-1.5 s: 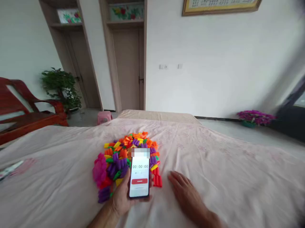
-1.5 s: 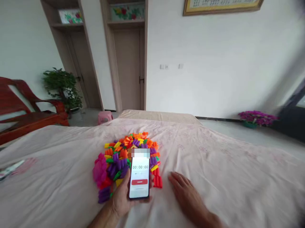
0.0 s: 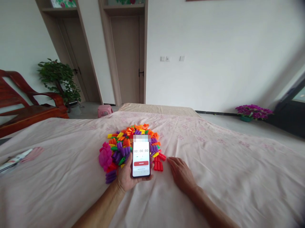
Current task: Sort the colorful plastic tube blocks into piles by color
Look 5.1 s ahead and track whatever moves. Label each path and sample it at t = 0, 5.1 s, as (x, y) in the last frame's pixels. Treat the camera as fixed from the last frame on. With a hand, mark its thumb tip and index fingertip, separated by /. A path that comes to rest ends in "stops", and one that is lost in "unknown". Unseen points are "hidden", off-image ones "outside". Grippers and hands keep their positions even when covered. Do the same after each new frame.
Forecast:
heap of colorful tube blocks: (125, 146) (135, 156)
left hand: (133, 153)/(148, 153) (143, 128)/(145, 132)
right hand: (172, 165)/(166, 160) (154, 133)/(149, 134)

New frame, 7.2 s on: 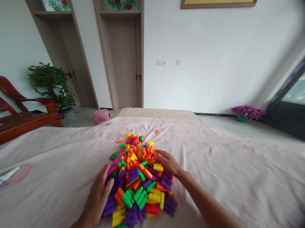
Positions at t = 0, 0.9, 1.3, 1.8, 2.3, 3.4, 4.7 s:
heap of colorful tube blocks: (137, 176) (137, 171) (138, 158) (139, 160) (140, 156) (131, 159) (134, 161)
pink paw-shaped plastic plate: (117, 161) (120, 140) stops
yellow tube block: hidden hidden hidden hidden hidden (161, 140) (180, 145)
left hand: (111, 180)/(110, 163) outside/(140, 194) (145, 170)/(152, 158) (164, 213)/(170, 187) (141, 155)/(147, 153) (107, 143)/(108, 140) (109, 150)/(111, 149)
right hand: (158, 153)/(155, 150) outside/(158, 182) (153, 168)/(153, 154) (167, 154)/(166, 148) (166, 149)/(159, 147) (161, 153)/(159, 147) (182, 147)/(181, 141)

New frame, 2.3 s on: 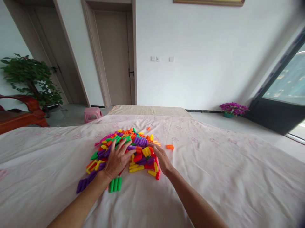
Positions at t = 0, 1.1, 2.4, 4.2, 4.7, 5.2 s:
heap of colorful tube blocks: (129, 154) (121, 158) (123, 160) stops
yellow tube block: hidden (150, 137) (170, 141) (172, 136) (171, 130) (171, 130)
orange tube block: hidden hidden hidden (153, 154) (155, 152) (169, 141)
left hand: (129, 153)/(136, 150) (95, 142)/(97, 139) (97, 149)/(100, 149) (98, 147)/(101, 146) (98, 147)/(101, 146) unknown
right hand: (155, 146)/(149, 144) (151, 151)/(149, 145) (172, 143)/(172, 138) (174, 139)/(174, 132) (154, 155)/(152, 150) (168, 143)/(168, 143)

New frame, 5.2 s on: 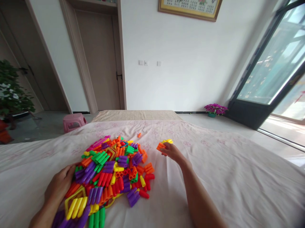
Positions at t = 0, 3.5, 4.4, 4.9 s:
orange tube block: (161, 148) hidden (169, 148) (169, 148)
right hand: (160, 150)/(161, 151) (162, 150)/(161, 148) (177, 143)/(176, 140) (169, 145)/(169, 142)

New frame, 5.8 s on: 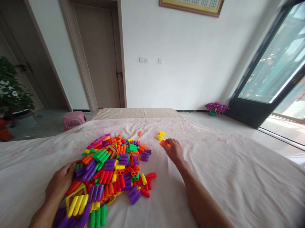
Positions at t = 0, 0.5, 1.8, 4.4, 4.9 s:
orange tube block: (165, 144) (176, 148) stops
orange tube block: hidden hidden (143, 155) (161, 143) (180, 145)
right hand: (163, 144)/(165, 143) (161, 146)/(159, 143) (142, 160)/(141, 153) (163, 142)/(160, 140) (179, 144)/(177, 140)

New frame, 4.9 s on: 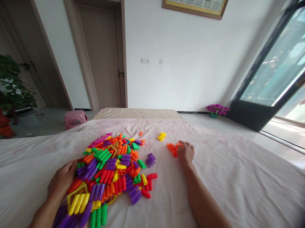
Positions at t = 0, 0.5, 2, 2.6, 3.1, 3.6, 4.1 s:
orange tube block: hidden hidden (135, 155) (137, 153) (147, 148) (177, 144) (180, 148)
right hand: (180, 145)/(178, 141) (138, 156)/(135, 155) (144, 152)/(140, 151) (143, 154)/(139, 151) (149, 149)/(146, 147) (180, 142)/(178, 140) (145, 152)/(141, 153)

